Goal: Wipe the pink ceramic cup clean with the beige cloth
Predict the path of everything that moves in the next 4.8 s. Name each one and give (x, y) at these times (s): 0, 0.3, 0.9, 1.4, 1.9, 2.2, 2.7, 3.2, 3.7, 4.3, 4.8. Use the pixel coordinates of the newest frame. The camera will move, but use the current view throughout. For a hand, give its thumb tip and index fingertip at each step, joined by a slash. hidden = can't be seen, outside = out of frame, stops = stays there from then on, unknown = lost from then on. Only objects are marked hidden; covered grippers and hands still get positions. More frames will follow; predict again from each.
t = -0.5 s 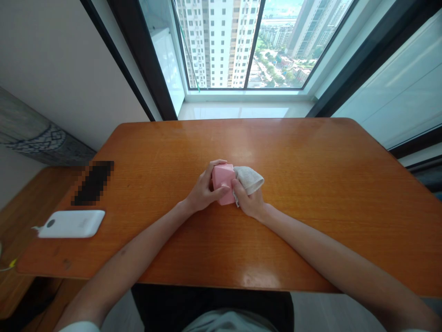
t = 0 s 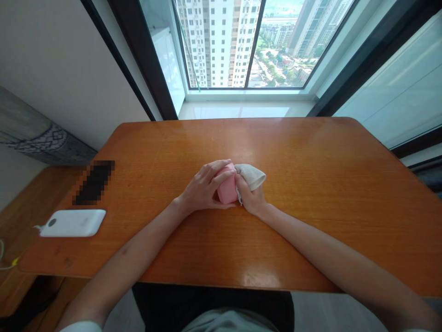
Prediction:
left hand: (233, 209)/(234, 173) (236, 205)/(229, 167) (233, 207)/(236, 175) (233, 202)/(225, 162) (236, 206)/(232, 168) (232, 193)/(225, 164) (235, 210)/(233, 171) (228, 188)/(226, 164) (235, 209)/(233, 172) (227, 187)/(225, 163) (234, 203)/(231, 167)

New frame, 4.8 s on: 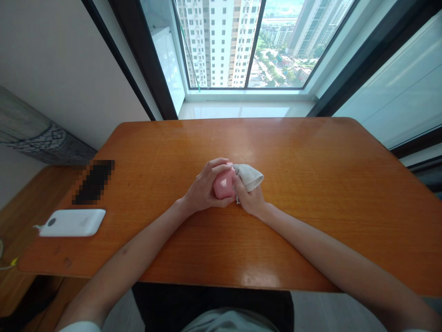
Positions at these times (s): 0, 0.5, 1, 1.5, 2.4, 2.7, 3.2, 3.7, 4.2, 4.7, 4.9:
pink ceramic cup: (224, 183) (221, 185) (222, 185) (220, 187) (220, 187) (222, 185) (218, 188) (222, 185) (218, 189) stops
beige cloth: (249, 178) (245, 181) (246, 180) (244, 182) (244, 183) (246, 181) (243, 184) (246, 180) (242, 186) stops
left hand: (235, 203)/(232, 167) (216, 175)/(224, 166) (231, 200)/(231, 171) (214, 177)/(224, 166) (212, 175)/(223, 167) (227, 191)/(230, 171) (215, 166)/(225, 170) (226, 188)/(229, 171) (212, 169)/(224, 170) (224, 186)/(230, 171) (218, 172)/(225, 169)
right hand: (233, 177)/(226, 172) (227, 184)/(226, 186) (231, 181)/(224, 179) (226, 188)/(222, 183) (225, 188)/(223, 185) (229, 183)/(224, 180) (223, 192)/(221, 185) (228, 183)/(223, 178) (222, 195)/(219, 188) (227, 187)/(221, 181) (223, 194)/(220, 181)

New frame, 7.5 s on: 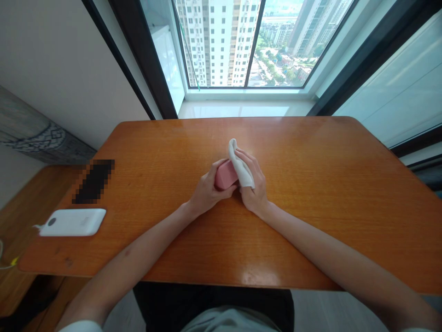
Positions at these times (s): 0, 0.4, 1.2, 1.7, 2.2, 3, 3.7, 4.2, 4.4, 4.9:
beige cloth: (240, 165) (239, 167) (237, 168) (243, 164) (235, 170) (235, 170) (242, 164) (236, 168) (234, 172) (239, 165)
right hand: (240, 175)/(234, 153) (240, 177)/(232, 156) (240, 179)/(231, 157) (244, 174)/(236, 153) (237, 182)/(231, 158) (237, 182)/(229, 159) (243, 175)/(233, 155) (239, 179)/(230, 158) (233, 185)/(225, 164) (240, 179)/(231, 157)

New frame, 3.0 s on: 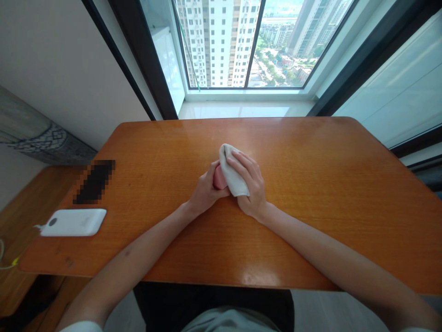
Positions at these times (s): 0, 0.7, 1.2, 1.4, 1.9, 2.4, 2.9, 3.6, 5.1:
beige cloth: (234, 171) (241, 164) (236, 168) (233, 172) (238, 166) (237, 168) (232, 174) (241, 167) (239, 167)
right hand: (236, 182)/(228, 159) (242, 175)/(233, 155) (238, 180)/(229, 158) (233, 186)/(224, 164) (239, 179)/(231, 157) (239, 179)/(231, 157) (233, 188)/(225, 164) (245, 178)/(236, 157) (239, 177)/(232, 156)

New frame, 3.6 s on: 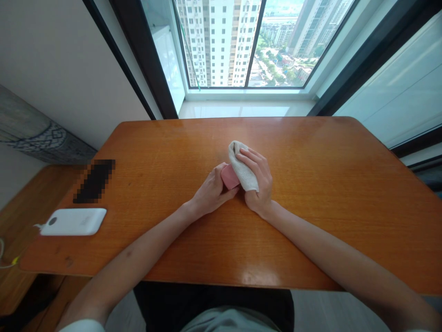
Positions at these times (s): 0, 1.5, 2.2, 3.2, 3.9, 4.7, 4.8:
right hand: (246, 177)/(237, 157) (240, 177)/(233, 156) (236, 181)/(229, 160) (244, 173)/(238, 152) (239, 178)/(232, 157) (236, 182)/(228, 161) (241, 175)/(234, 154)

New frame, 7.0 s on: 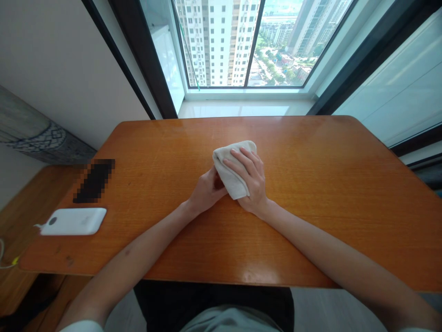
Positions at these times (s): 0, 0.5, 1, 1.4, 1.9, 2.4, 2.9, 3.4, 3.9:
pink ceramic cup: (218, 181) (224, 175) (230, 170) (228, 173) (230, 171) (229, 171) (222, 177) (218, 180) (223, 176)
beige cloth: (234, 168) (238, 164) (247, 161) (242, 164) (246, 161) (244, 162) (238, 168) (235, 169) (238, 166)
right hand: (233, 181)/(225, 160) (239, 176)/(232, 156) (247, 170)/(239, 151) (243, 173)/(235, 154) (246, 169)/(239, 151) (244, 172)/(238, 152) (238, 179)/(231, 157) (234, 182)/(227, 161) (235, 179)/(230, 157)

